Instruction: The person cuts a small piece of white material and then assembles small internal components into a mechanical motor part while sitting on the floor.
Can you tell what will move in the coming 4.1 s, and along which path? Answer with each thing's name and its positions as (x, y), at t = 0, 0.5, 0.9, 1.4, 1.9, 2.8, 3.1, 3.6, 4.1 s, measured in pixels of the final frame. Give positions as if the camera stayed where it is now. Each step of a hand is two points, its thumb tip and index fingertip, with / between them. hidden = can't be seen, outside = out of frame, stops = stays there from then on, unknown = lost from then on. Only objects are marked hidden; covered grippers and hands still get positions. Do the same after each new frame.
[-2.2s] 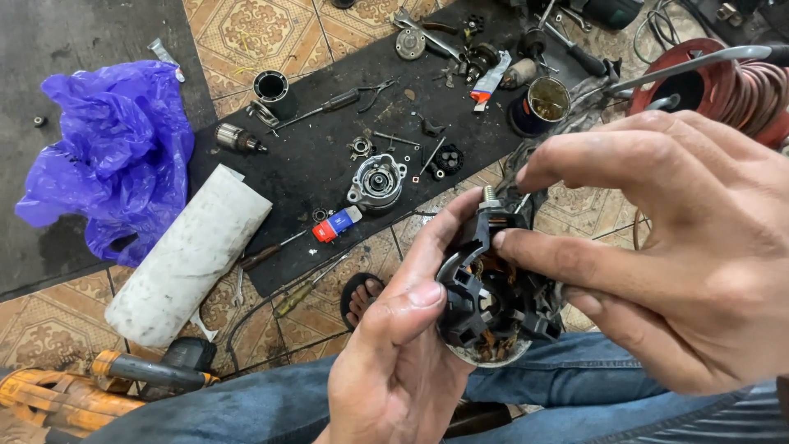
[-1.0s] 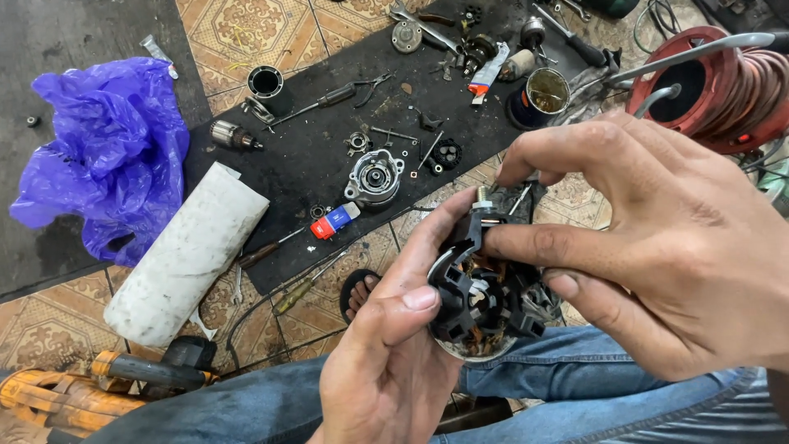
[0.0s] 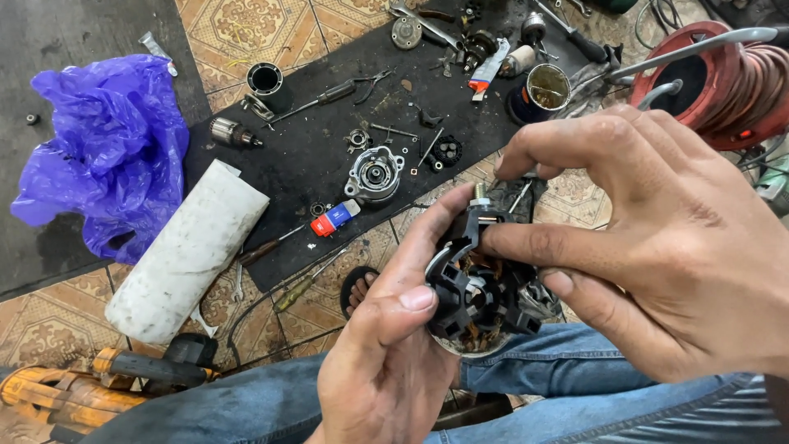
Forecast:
black motor brush holder assembly: (481, 287) (479, 285) (479, 282) (424, 241) (367, 252) (390, 307) (387, 338) (378, 369) (385, 398)
Y-shaped socket wrench: (518, 199) (518, 199) (518, 199) (518, 199) (518, 199) (479, 237) (507, 231) (581, 300) (585, 351)
left hand: (416, 301)/(485, 194) (423, 297)/(484, 192) (427, 286)/(484, 192) (430, 267)/(422, 206) (355, 232)/(365, 204) (394, 301)/(400, 267) (376, 325)/(407, 291) (408, 400)/(416, 348) outside/(419, 398)
right hand: (570, 278)/(504, 246) (565, 277)/(502, 241) (560, 277)/(502, 244) (481, 233)/(446, 221) (428, 236)/(422, 223) (516, 250)/(505, 234) (534, 252)/(529, 236) (583, 308)/(552, 282) (575, 357)/(559, 358)

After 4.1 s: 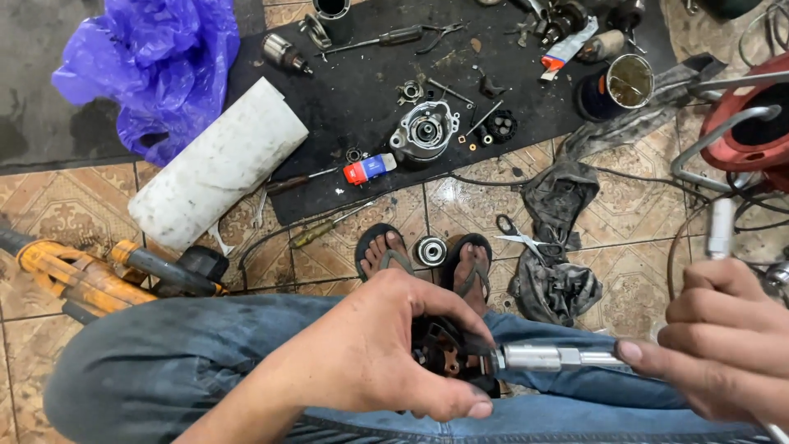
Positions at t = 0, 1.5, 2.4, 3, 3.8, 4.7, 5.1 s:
black motor brush holder assembly: (450, 355) (448, 216) hidden hidden (402, 188) (497, 230) (504, 240)
Y-shaped socket wrench: (666, 355) (594, 236) (560, 247) (554, 258) (569, 232) (524, 242) (524, 242)
left hand: (471, 407)/(482, 363) (465, 140)/(423, 187) (454, 116)/(421, 180) (439, 132)/(430, 174) (362, 120)/(405, 179) (478, 174)/(490, 206) (473, 200)/(496, 214)
right hand: (631, 358)/(618, 355) (556, 238)/(534, 239) (533, 240)/(512, 232) (529, 254)/(510, 242) (566, 237)/(550, 203) (495, 277)/(520, 199) (522, 271)/(539, 220)

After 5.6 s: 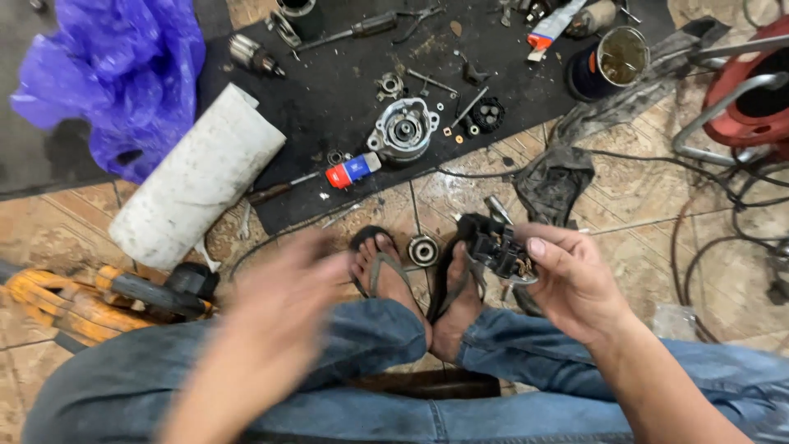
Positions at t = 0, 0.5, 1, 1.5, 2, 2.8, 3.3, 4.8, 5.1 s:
black motor brush holder assembly: (499, 249) (550, 203) (423, 260) (397, 226) (434, 187) (446, 205) (453, 208) (424, 224) (422, 220)
small copper washer: (459, 139) (459, 139) (459, 139) (459, 139) (459, 139) (459, 139) (459, 139) hidden (453, 109)
left hand: (323, 277)/(327, 264) (188, 342)/(131, 348) (386, 218)/(443, 221) (370, 189)/(393, 197) (415, 153)/(429, 161) (424, 166)/(449, 186) (432, 170)/(454, 181) (410, 206)/(416, 201) (408, 204)/(414, 200)
right hand: (535, 252)/(514, 228) (582, 215)/(572, 195) (487, 262)/(485, 210) (481, 127)/(482, 119) (445, 116)/(459, 117) (482, 204)/(487, 194) (486, 193)/(489, 190) (442, 157)/(445, 149) (446, 114)/(443, 108)

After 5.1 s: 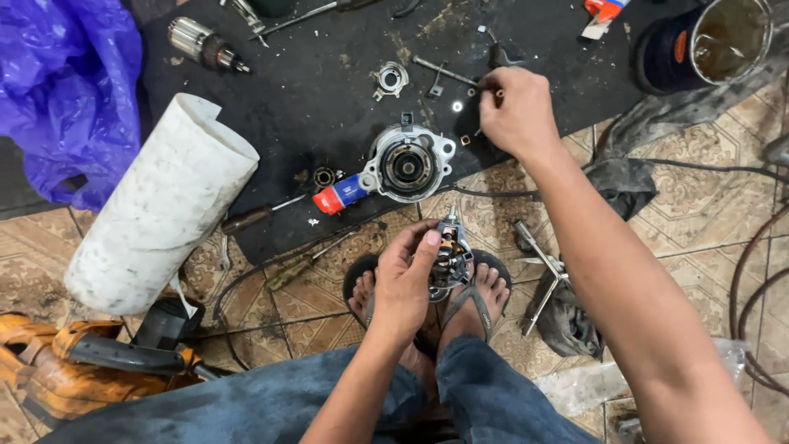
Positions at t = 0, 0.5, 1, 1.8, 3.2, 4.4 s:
black motor brush holder assembly: (450, 255) (448, 255) (456, 259) (474, 271) (497, 281) (493, 278)
small copper washer: (499, 94) hidden hidden (542, 250) hidden hidden
left hand: (434, 238)/(442, 225) (432, 238)/(440, 223) (441, 238)/(448, 223) (461, 248)/(466, 233) (493, 272)/(493, 248) (487, 264)/(490, 244)
right hand: (490, 98)/(486, 89) (492, 95)/(496, 92) (513, 140)/(517, 127) (551, 259)/(539, 230) (520, 264)/(522, 262) (510, 272)/(508, 265)

